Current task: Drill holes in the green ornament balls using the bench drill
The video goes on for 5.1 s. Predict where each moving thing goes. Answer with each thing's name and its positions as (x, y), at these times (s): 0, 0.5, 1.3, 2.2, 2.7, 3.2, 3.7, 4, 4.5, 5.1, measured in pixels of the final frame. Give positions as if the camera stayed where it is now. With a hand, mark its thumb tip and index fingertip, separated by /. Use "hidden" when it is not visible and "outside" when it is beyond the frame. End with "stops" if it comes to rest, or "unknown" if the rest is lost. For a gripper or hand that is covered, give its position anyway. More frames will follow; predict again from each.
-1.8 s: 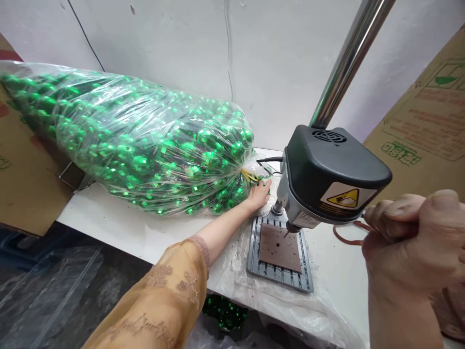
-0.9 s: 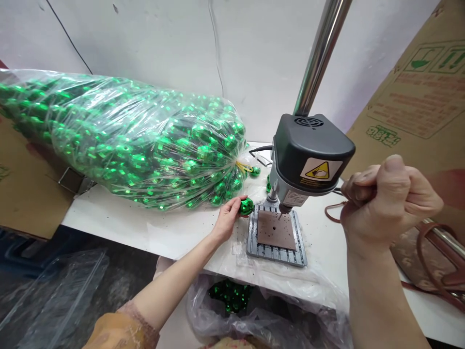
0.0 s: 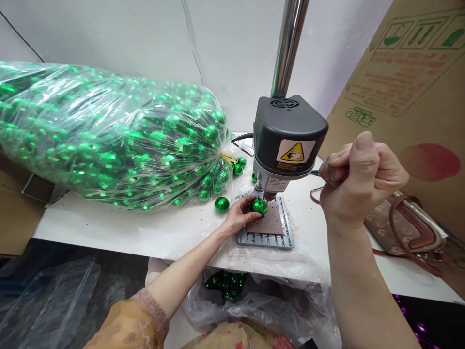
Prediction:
drill press feed lever: (327, 173) (326, 173) (321, 186) (317, 190) (327, 166) (326, 168) (326, 171) (328, 169) (328, 169) (327, 173)
green ornament ball: (259, 206) (265, 212) (264, 212) (265, 213) (258, 220) (235, 284) hidden hidden hidden hidden
green ornament ball: (222, 205) (222, 205) (222, 205) (222, 205) (222, 205) (222, 205) (231, 199) (254, 204) (265, 211) (265, 212)
left hand: (263, 214)/(257, 197) (272, 223)/(265, 204) (272, 223)/(263, 205) (272, 223)/(263, 204) (267, 231)/(258, 214) (238, 292)/(246, 277) (235, 202)/(231, 192) (257, 206)/(251, 197) (270, 220)/(262, 203) (270, 220)/(264, 204)
right hand: (360, 138)/(334, 166) (363, 137)/(334, 166) (358, 177)/(331, 200) (338, 203)/(319, 213) (352, 122)/(333, 154) (355, 125)/(334, 155) (356, 127)/(333, 157) (356, 129)/(332, 159) (358, 129)/(332, 161) (357, 141)/(331, 171)

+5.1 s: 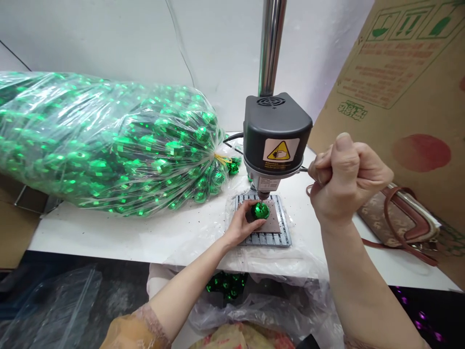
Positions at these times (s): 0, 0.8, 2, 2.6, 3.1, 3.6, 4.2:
drill press feed lever: (315, 172) (309, 185) (314, 163) (312, 165) (313, 163) (316, 163) (316, 168)
green ornament ball: (261, 211) (261, 211) (251, 276) hidden hidden hidden hidden
green ornament ball: (250, 177) (250, 177) (250, 177) (243, 183) (238, 187) (256, 205) (260, 211)
left hand: (267, 219)/(260, 204) (267, 219)/(259, 204) (257, 284)/(256, 261) (251, 177)/(254, 174) (243, 185)/(239, 180) (259, 211)/(253, 198) (266, 220)/(259, 203)
right hand: (341, 138)/(318, 168) (336, 187)/(315, 206) (333, 117)/(319, 151) (333, 119)/(319, 151) (336, 120)/(318, 151) (338, 117)/(319, 153) (338, 133)/(317, 166)

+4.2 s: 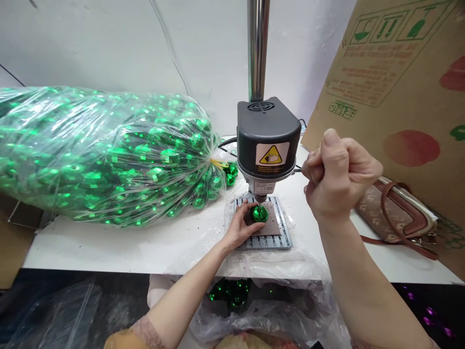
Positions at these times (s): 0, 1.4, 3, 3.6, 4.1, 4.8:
drill press feed lever: (309, 170) (303, 188) (307, 164) (307, 163) (309, 164) (306, 180)
green ornament ball: (230, 179) (230, 179) (237, 181) (248, 213) (259, 214) (258, 213)
left hand: (265, 223)/(258, 206) (265, 223)/(257, 205) (241, 191)/(244, 180) (253, 218)/(250, 204) (265, 219)/(258, 205) (266, 219)/(259, 205)
right hand: (326, 135)/(309, 168) (324, 199)/(308, 213) (322, 118)/(309, 151) (327, 118)/(310, 153) (326, 118)/(310, 153) (329, 160)/(310, 186)

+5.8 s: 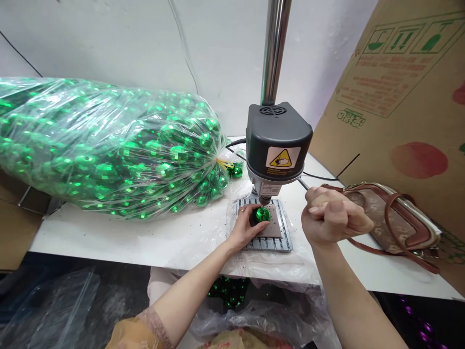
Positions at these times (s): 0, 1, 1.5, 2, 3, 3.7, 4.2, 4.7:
drill press feed lever: (310, 193) (314, 167) (313, 166) (313, 167) (316, 169) (316, 169) (311, 187) (310, 191)
green ornament ball: (262, 215) (243, 300) hidden hidden hidden hidden hidden hidden
green ornament ball: (237, 171) (237, 171) (239, 176) (240, 181) (259, 214) (262, 216) stops
left hand: (268, 220)/(261, 207) (253, 324)/(259, 301) unknown
right hand: (328, 197)/(313, 214) (330, 125)/(317, 153) (330, 125)/(317, 153) (331, 127)/(317, 155) (334, 124)/(318, 156) (335, 128)/(318, 159) (338, 181)/(318, 201) (333, 196)/(314, 210)

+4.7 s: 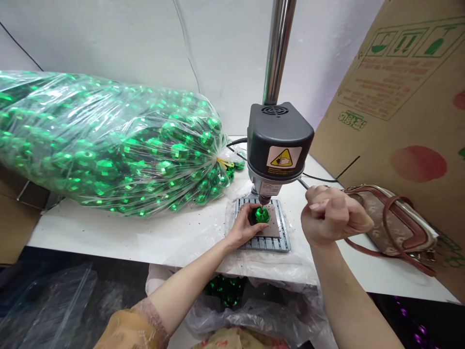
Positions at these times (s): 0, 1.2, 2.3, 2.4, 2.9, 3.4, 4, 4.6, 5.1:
drill press feed lever: (310, 191) (318, 169) (315, 170) (315, 170) (316, 170) (317, 172) (317, 172) (316, 176) (311, 185)
green ornament ball: (262, 215) (251, 225) hidden hidden hidden hidden hidden hidden hidden
green ornament ball: hidden hidden hidden (230, 171) (237, 204) (250, 209) (257, 211) (261, 214) (261, 214)
left hand: (270, 223)/(260, 207) (262, 234)/(252, 218) (245, 177)/(247, 165) (242, 179)/(245, 167) (234, 193)/(239, 194) (254, 210)/(248, 200) (264, 220)/(256, 204) (267, 225)/(260, 207) (267, 225)/(260, 206)
right hand: (332, 196)/(313, 210) (335, 123)/(320, 155) (337, 128)/(320, 158) (337, 128)/(320, 157) (339, 128)/(322, 158) (340, 129)/(322, 160) (341, 129)/(322, 160) (340, 139)/(320, 168) (341, 177)/(320, 200)

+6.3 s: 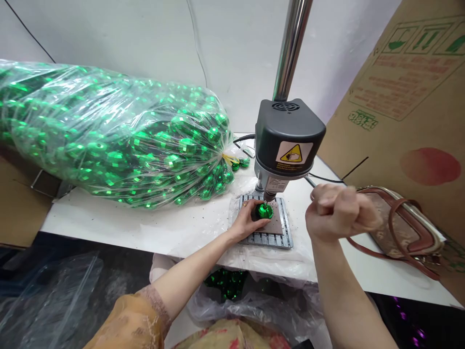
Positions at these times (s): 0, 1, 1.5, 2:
drill press feed lever: (316, 190) (321, 164) stops
green ornament ball: (235, 166) (235, 166) (238, 171) (241, 176)
left hand: (270, 221)/(263, 203) (246, 212)/(253, 209) unknown
right hand: (343, 184)/(326, 207) (344, 125)/(331, 151) stops

